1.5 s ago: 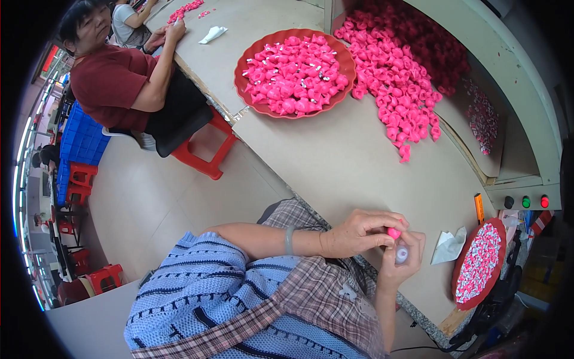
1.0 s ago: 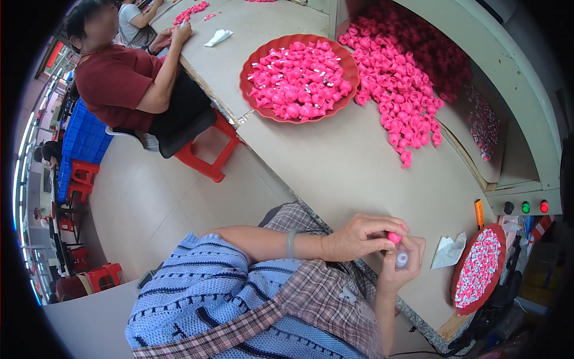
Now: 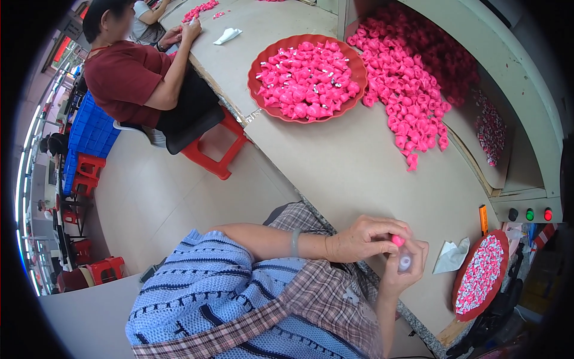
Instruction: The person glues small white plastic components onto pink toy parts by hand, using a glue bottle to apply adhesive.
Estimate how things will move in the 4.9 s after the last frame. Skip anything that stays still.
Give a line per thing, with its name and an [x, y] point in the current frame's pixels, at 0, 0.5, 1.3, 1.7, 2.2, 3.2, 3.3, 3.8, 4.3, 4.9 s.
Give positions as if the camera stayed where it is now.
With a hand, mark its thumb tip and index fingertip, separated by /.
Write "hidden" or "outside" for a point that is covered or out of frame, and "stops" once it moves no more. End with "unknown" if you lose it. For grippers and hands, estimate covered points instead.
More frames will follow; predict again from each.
pink toy part: [398, 241] [399, 242] [400, 240] [401, 239] [400, 239] [401, 240] [401, 238] [379, 179] [366, 156] hidden

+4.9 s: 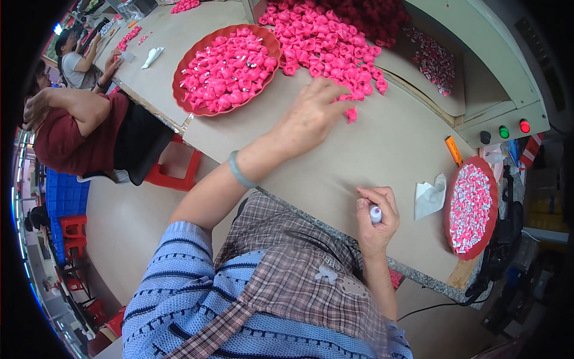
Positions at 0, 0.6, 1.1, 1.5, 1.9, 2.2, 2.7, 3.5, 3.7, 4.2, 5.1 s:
glue bottle with purple nozzle: [376, 214] [381, 215] [391, 200] [405, 197] [412, 206] [404, 214] [400, 214] [399, 216] stops
pink toy part: [351, 114] [365, 137] [351, 167] [348, 184] [352, 187] [352, 192] [353, 194] [352, 196] [351, 195] stops
left hand: [335, 115]/[347, 103] [359, 136]/[362, 134] [342, 155]/[358, 153] [339, 170]/[354, 170] [342, 176]/[358, 176] [344, 182]/[358, 182] [344, 183]/[358, 183] [345, 187]/[353, 188] [344, 187]/[352, 186] [343, 185]/[350, 186] [344, 190]/[353, 180]
right hand: [361, 200]/[361, 190] [363, 202]/[366, 190] [393, 198]/[397, 179] [401, 196]/[411, 180] [421, 205]/[427, 186] [414, 219]/[425, 196] [403, 221]/[417, 197] [400, 221]/[417, 200] [397, 222]/[415, 203] [400, 221]/[416, 202] [397, 218]/[411, 199]

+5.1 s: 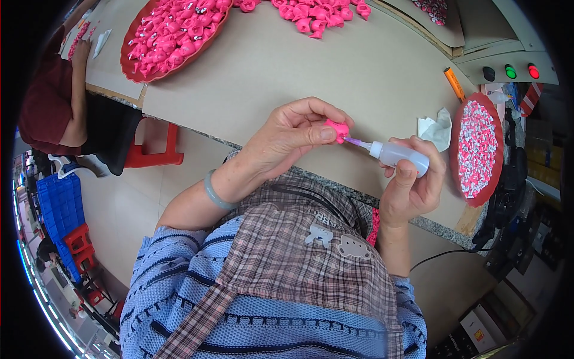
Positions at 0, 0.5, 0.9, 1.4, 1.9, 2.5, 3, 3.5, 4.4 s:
glue bottle with purple nozzle: [399, 156] [398, 154] [401, 154] [424, 128] [436, 25] [429, 11] [428, 7] outside [398, 116]
pink toy part: [339, 132] [339, 132] [339, 135] [337, 121] [338, 119] [352, 121] [351, 116] [347, 116] [340, 114]
left hand: [331, 131]/[341, 118] [329, 127]/[341, 121] [329, 127]/[340, 125] [326, 113]/[339, 111] [326, 114]/[338, 107] [345, 116]/[358, 113] [343, 112]/[354, 108] [338, 114]/[351, 110] [330, 110]/[347, 103]
right hand: [404, 163]/[417, 137] [402, 159]/[415, 136] [405, 158]/[419, 135] [419, 130]/[436, 113] [422, 24]/[424, 18] [427, 12]/outside [421, 7]/outside outside [374, 109]/[372, 99]

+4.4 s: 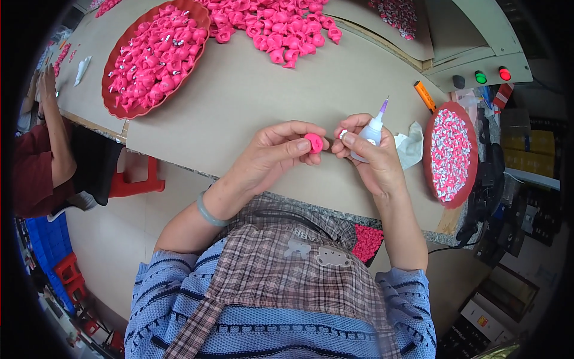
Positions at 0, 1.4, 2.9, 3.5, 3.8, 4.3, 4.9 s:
glue bottle with purple nozzle: [369, 138] [368, 135] [355, 164] [349, 170] [350, 168] [355, 170] [349, 173]
pink toy part: [313, 144] [310, 129] [312, 143] [315, 144] [317, 144] [318, 148] [319, 149]
small white plastic component: [343, 134] [342, 131] [327, 148] stops
left hand: [303, 141]/[319, 131] [302, 130]/[318, 122] [308, 142]/[318, 133] [315, 144]/[319, 134] [318, 145]/[321, 134] [319, 148]/[321, 139] [321, 150]/[321, 142]
right hand: [345, 134]/[342, 125] [340, 136]/[341, 126] [326, 154]/[330, 138] [328, 151]/[330, 138] [326, 151]/[330, 138] [328, 156]/[335, 146] [331, 154]/[336, 148]

